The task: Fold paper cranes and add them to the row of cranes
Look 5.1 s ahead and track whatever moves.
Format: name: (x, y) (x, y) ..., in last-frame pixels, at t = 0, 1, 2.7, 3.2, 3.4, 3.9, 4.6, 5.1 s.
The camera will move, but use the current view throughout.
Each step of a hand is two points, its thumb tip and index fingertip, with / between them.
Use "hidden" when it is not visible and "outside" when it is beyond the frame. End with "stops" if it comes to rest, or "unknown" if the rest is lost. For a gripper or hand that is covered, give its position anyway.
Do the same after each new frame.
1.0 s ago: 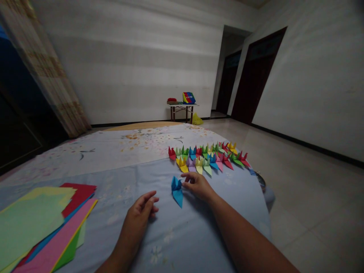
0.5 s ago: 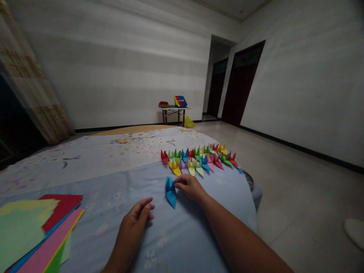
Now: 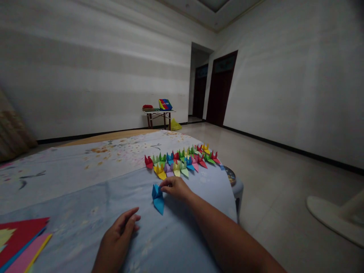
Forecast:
blue paper crane: (158, 199) (176, 191) (216, 171) (220, 172) stops
right hand: (162, 189)/(159, 188) (179, 186)/(177, 184) (219, 168)/(217, 170) (222, 167)/(220, 169) (221, 166)/(217, 167) (209, 167)/(205, 161) (164, 183)/(160, 180) (157, 193)/(152, 193)

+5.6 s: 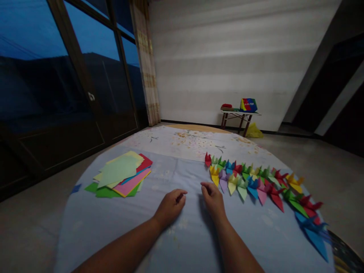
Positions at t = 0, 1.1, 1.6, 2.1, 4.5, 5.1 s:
pink paper sheet: (132, 184) (132, 184) (132, 184) (132, 184) (136, 180) (163, 176)
left hand: (185, 197)/(189, 194) (189, 214)/(195, 213) unknown
right hand: (204, 187)/(201, 184) (204, 192)/(203, 191) (204, 192)/(201, 190) (205, 192)/(201, 188) (204, 193)/(201, 191) (205, 192)/(203, 186)

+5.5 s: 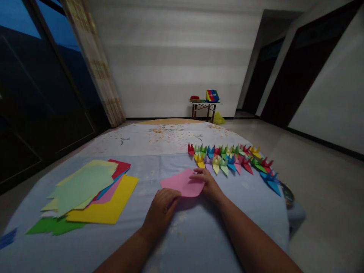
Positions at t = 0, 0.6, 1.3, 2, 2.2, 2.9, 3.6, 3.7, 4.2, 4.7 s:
pink paper sheet: (182, 184) (183, 195) (179, 193) (181, 188) (181, 189) (182, 186) (183, 187) (182, 186) (186, 189) (187, 190)
bright yellow paper sheet: (111, 206) (111, 206) (102, 207) (89, 200) (103, 205) stops
stack of colored paper: (82, 188) (82, 188) (82, 188) (86, 189) (82, 190) (94, 185) stops
left hand: (179, 200)/(182, 196) (165, 200)/(170, 189) (143, 191)/(141, 182) (124, 182)/(118, 179) (131, 182)/(126, 178) (167, 190)/(175, 183) (174, 189)/(172, 195) (173, 189)/(172, 189) (172, 191)/(170, 188) (172, 192)/(173, 195)
right hand: (193, 184)/(190, 177) (197, 194)/(193, 193) (197, 193)/(193, 193) (196, 192)/(193, 192) (196, 192)/(192, 192) (197, 187)/(193, 186) (197, 192)/(195, 189) (197, 189)/(196, 189) (200, 189)/(200, 176) (201, 189)/(200, 178)

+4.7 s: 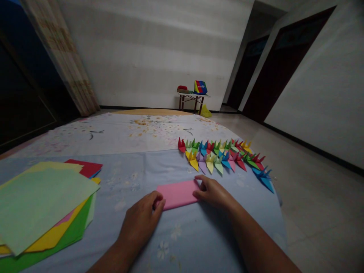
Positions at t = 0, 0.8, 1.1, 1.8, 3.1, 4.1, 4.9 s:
left hand: (162, 202)/(162, 204) (162, 200)/(166, 201) (163, 201)/(165, 200) (166, 201)/(165, 200) (169, 203)/(163, 204) (185, 247)/(172, 208) (185, 241)/(176, 207)
right hand: (195, 193)/(194, 179) (195, 193)/(194, 181) (195, 192)/(194, 181) (195, 193)/(195, 181) (189, 197)/(192, 183) (182, 191)/(184, 191) (192, 189)/(195, 186)

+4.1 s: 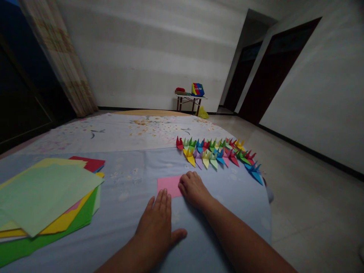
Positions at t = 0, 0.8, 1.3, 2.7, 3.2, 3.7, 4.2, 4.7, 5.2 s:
pink paper sheet: (172, 186) (176, 185) (182, 193) (175, 186) (176, 188) stops
left hand: (183, 231)/(171, 198) (182, 225)/(175, 197) (173, 200)/(175, 188) (169, 194)/(171, 184) (171, 201)/(174, 194) stops
right hand: (180, 184)/(181, 184) (189, 182)/(192, 180) (188, 185)/(184, 182) (184, 190)/(182, 171) (182, 188)/(182, 173) (182, 188)/(182, 174) (178, 191)/(179, 171) (186, 193)/(189, 171) (183, 198)/(183, 176)

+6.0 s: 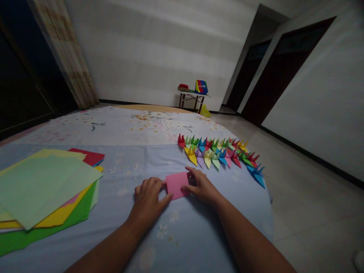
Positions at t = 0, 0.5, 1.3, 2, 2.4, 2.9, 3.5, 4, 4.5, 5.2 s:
pink paper sheet: (177, 185) (177, 187) (172, 188) (170, 186) (171, 184) (172, 184) (175, 185) (176, 185) (177, 186) (174, 188)
left hand: (170, 193)/(167, 186) (182, 208)/(182, 202) (171, 200)/(176, 198) (169, 206)/(179, 194) (170, 205)/(179, 193) (175, 197)/(179, 194) (175, 196)/(178, 194) (175, 196)/(178, 192) (174, 197)/(178, 190) (168, 209)/(177, 189)
right hand: (184, 187)/(185, 168) (182, 189)/(180, 184) (185, 184)/(184, 184) (182, 183)/(182, 183) (182, 184)/(183, 183) (181, 183)/(185, 180) (185, 182)/(190, 175) (191, 180)/(191, 170) (188, 183)/(193, 173) (187, 184)/(189, 176)

